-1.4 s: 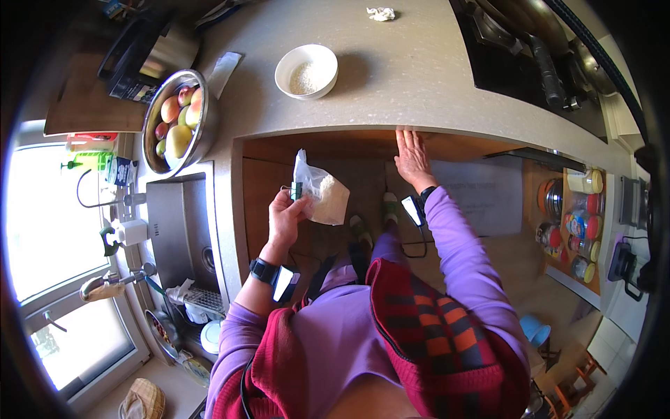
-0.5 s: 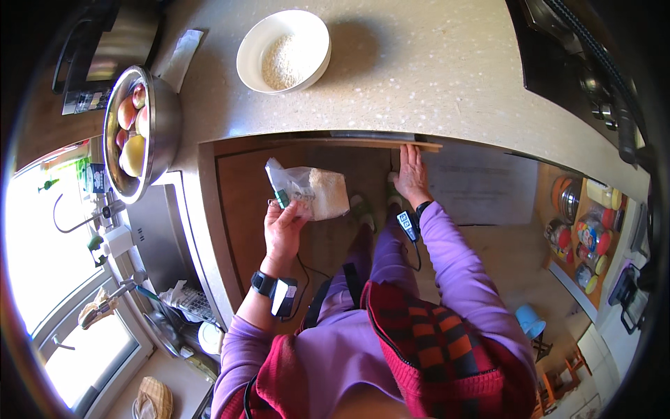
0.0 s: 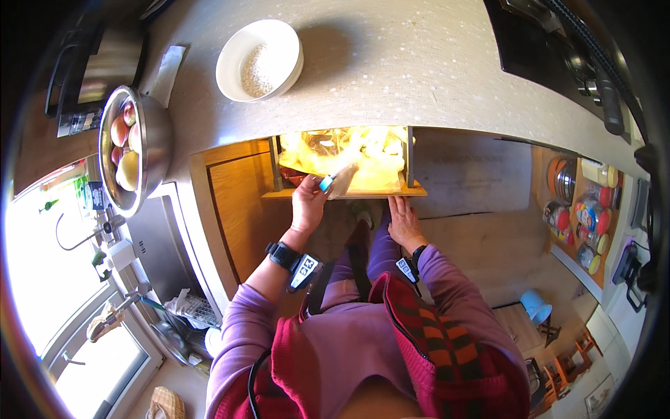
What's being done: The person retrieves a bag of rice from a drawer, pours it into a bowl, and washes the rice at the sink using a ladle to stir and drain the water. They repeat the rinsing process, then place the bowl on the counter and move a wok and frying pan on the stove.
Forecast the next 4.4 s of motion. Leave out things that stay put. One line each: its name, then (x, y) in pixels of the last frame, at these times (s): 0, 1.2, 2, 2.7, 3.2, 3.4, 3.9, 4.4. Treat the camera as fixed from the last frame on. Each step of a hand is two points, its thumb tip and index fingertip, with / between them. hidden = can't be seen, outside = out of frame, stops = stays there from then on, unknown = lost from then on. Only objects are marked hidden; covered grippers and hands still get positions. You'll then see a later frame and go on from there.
clear bag of rice with green clip: (345, 168) (358, 145) (321, 171) (372, 171) (373, 153) stops
wooden drawer: (343, 178) (366, 176) (326, 175) stops
white plastic bag with dark contents: hidden hidden hidden (407, 161) (420, 167) (409, 175) (402, 187) (391, 192)
left hand: (332, 187)/(329, 184) (355, 142)/(355, 137) (303, 192)/(304, 182) (348, 176)/(353, 169) (373, 167)/(381, 159) (393, 172)/(398, 159) (391, 185)/(394, 168) (364, 175)/(380, 172)
right hand: (393, 221)/(392, 193) (387, 227)/(389, 204) (380, 169)/(381, 167) (417, 144)/(422, 145) (437, 157)/(437, 151) (428, 166)/(431, 165) (419, 175)/(427, 174) (406, 184)/(405, 178)

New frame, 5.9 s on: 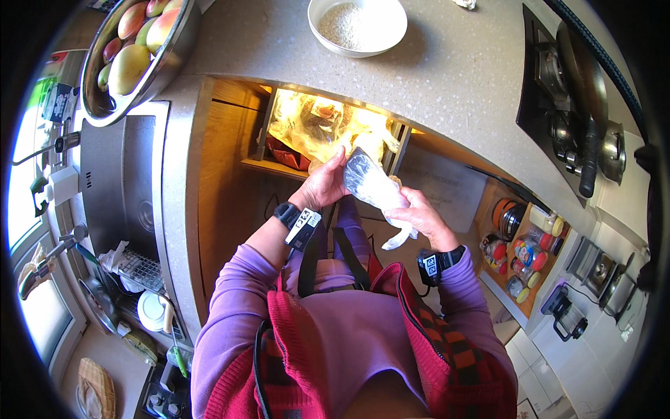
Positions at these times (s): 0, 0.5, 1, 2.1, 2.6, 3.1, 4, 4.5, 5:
wooden drawer: (327, 145) (327, 145) (327, 145) (327, 155) (336, 130) (359, 120) hidden hidden hidden
white plastic bag with dark contents: (373, 184) (375, 179) (377, 181) (410, 197) (412, 198) (503, 154) (468, 35) (478, 50) (478, 50)
white bowl of rice: (357, 23) (357, 23) (357, 23) (357, 23) (357, 23) (357, 23) (357, 23) (317, 61) (117, 245)
left hand: (343, 149)/(366, 152) (348, 158)/(361, 148) (346, 152)/(363, 149) (315, 179)/(319, 181) (323, 148)/(323, 141) (329, 150)/(336, 144) (328, 44)/(329, 46) (291, 102)/(301, 86) (141, 251)/(140, 225)
right hand: (387, 214)/(384, 195) (389, 212)/(392, 183) (396, 208)/(398, 192) (415, 197)/(414, 201) (421, 204)/(418, 207) (516, 184)/(523, 175) (476, 44)/(486, 20) (445, 55)/(450, 34) (120, 170)/(112, 158)

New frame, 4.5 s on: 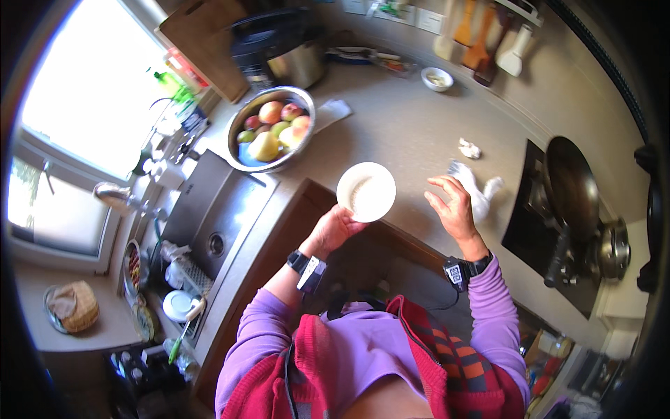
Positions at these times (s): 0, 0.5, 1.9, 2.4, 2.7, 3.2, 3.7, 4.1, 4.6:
white bowl of rice: (366, 192) (218, 234) (181, 218) stops
chrome faucet lever: hidden (139, 211) (160, 206) stops
left hand: (349, 212)/(357, 204) (222, 251)/(228, 238) (192, 233)/(194, 233) (195, 227)/(197, 226) stops
right hand: (429, 195)/(433, 183) (254, 199)/(249, 190) (168, 200)/(161, 202) (195, 191)/(196, 191) (201, 189)/(201, 188) (201, 187)/(201, 186) (190, 185)/(191, 186) (176, 198)/(176, 201) (168, 209)/(172, 209)

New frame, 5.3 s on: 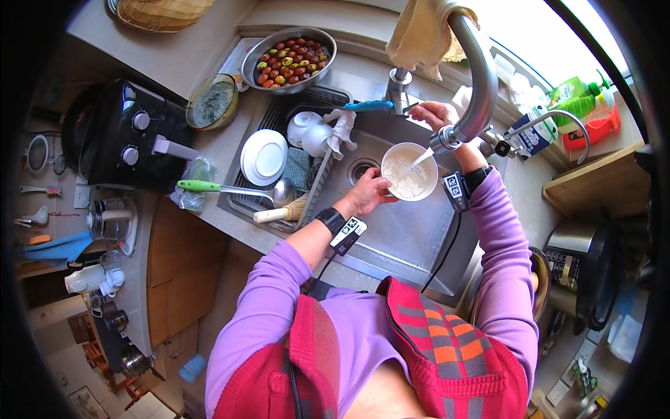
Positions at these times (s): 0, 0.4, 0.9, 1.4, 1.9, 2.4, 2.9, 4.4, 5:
white bowl of rice: (409, 172) (411, 172) (403, 174) (388, 190) (390, 198) (395, 196) (391, 203) (393, 209) (390, 210)
steel ladle with green handle: (234, 190) (234, 190) (234, 190) (234, 190) (247, 187) (273, 208) (414, 260) (417, 261) (408, 279)
left hand: (391, 183)/(389, 172) (392, 183)/(391, 172) (385, 189)/(383, 176) (364, 207)/(367, 194) (366, 214)/(367, 203) (374, 213)/(380, 200) (370, 213)/(372, 201) (372, 220)/(372, 207) (370, 221)/(369, 206)
right hand: (415, 106)/(410, 110) (426, 117)/(420, 107) (375, 216)/(373, 213) (237, 185)/(241, 183) (221, 170)/(232, 183) (282, 247)/(280, 218) (406, 321)/(418, 296) (413, 314)/(427, 290) (414, 315)/(407, 304)

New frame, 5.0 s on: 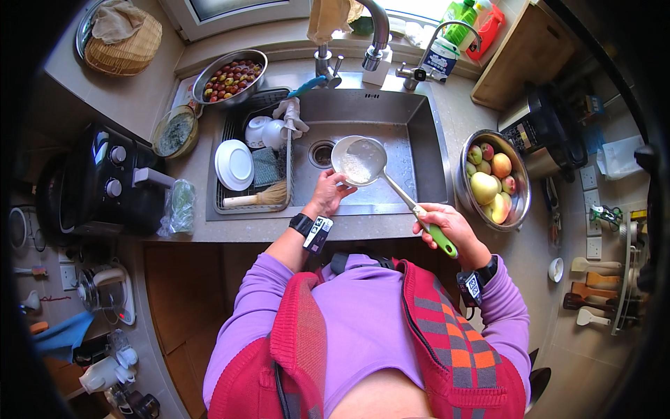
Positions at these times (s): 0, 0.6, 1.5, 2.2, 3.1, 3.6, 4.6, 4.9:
steel ladle with green handle: (401, 193) (393, 175) (412, 174) (396, 195) (389, 195) (407, 171) (399, 185) (391, 176)
right hand: (423, 213)/(412, 212) (416, 219)/(414, 192) (429, 220)/(424, 198) (419, 212)/(411, 212) (409, 210)/(401, 211) (425, 212)/(418, 193) (411, 226)/(408, 204) (414, 223)/(413, 197)

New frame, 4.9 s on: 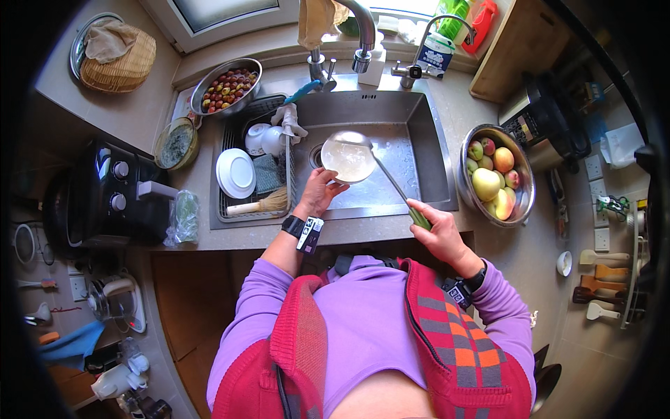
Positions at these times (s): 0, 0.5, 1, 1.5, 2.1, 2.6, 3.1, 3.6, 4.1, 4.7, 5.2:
white bowl of rice: (348, 157) (330, 156) (318, 155) (319, 153) (321, 151) (321, 150) (318, 147) (316, 146) (316, 147) (338, 146) (345, 139)
steel ladle with green handle: (389, 178) (426, 176) (419, 179) (416, 179) (415, 181) (412, 181) (408, 182) (402, 172) (388, 152) (325, 96) (295, 95)
left hand: (334, 172)/(332, 168) (319, 167)/(312, 164) (309, 161)/(301, 161) (312, 157)/(297, 158) (315, 150)/(298, 152) (317, 148)/(299, 148) (316, 143)/(297, 143) (315, 143)/(295, 141) (305, 147)/(298, 147) (322, 158)/(320, 155) (332, 152)/(328, 149)
right hand: (415, 224)/(412, 198) (433, 207)/(431, 192) (427, 210)/(424, 195) (424, 210)/(421, 196) (422, 214)/(421, 198) (419, 218)/(418, 200) (412, 221)/(414, 200) (412, 218)/(413, 193) (405, 185)/(399, 168) (379, 108)/(371, 98) (343, 88)/(338, 84)

